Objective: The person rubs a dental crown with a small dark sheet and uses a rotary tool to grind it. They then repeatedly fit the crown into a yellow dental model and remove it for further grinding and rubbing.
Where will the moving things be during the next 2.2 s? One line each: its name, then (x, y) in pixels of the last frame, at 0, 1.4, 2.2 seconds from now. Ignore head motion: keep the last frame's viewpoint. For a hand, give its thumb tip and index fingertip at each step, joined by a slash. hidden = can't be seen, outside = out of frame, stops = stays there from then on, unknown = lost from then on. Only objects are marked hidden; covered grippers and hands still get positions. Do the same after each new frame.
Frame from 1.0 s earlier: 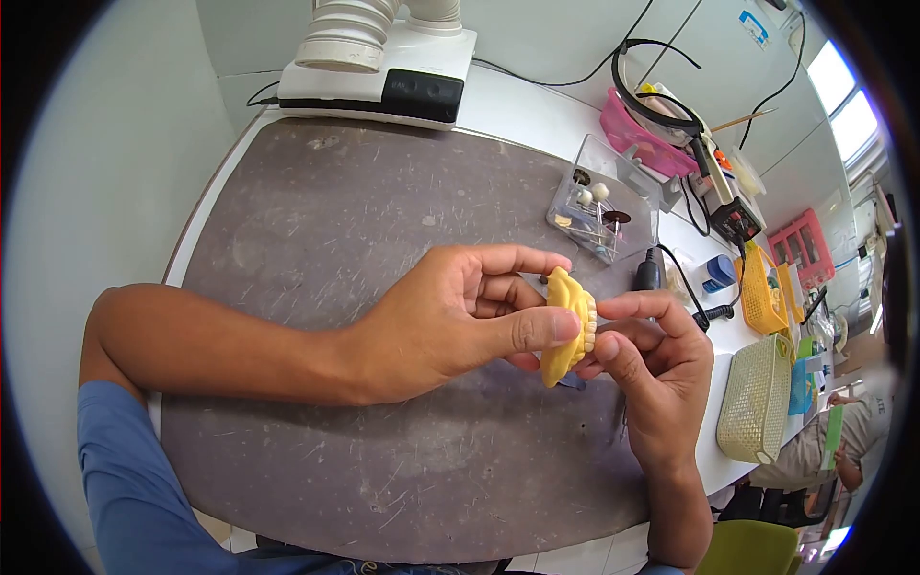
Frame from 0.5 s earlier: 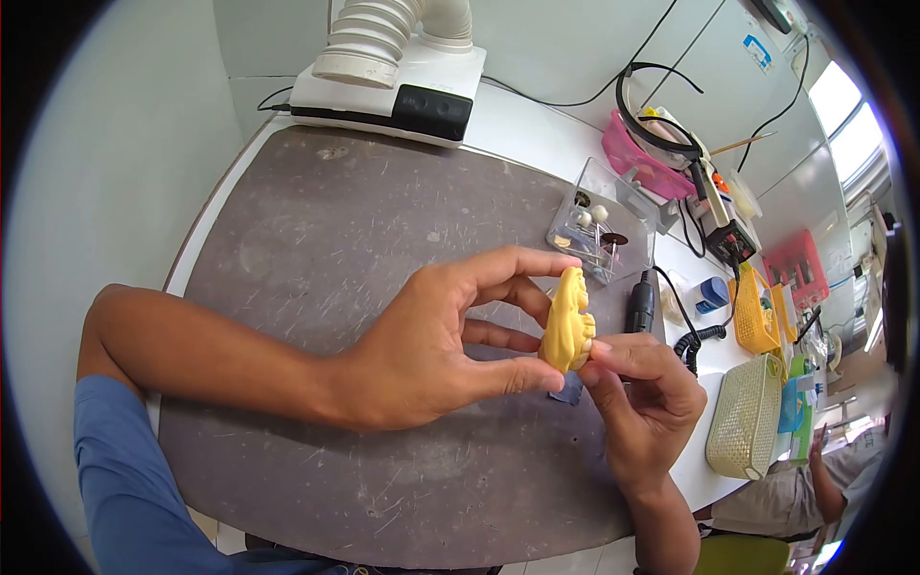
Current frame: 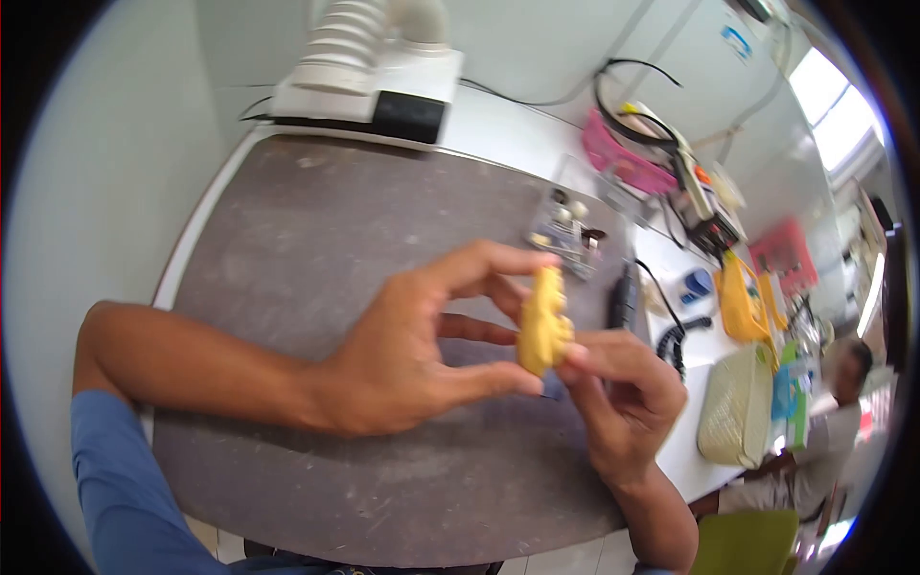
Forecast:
yellow dental model: (543, 322) (540, 349) (545, 359)
left hand: (530, 396)/(552, 257) (513, 371)/(566, 316) (513, 386)/(555, 338)
right hand: (559, 368)/(564, 347) (550, 371)/(570, 324) (550, 383)/(579, 337)

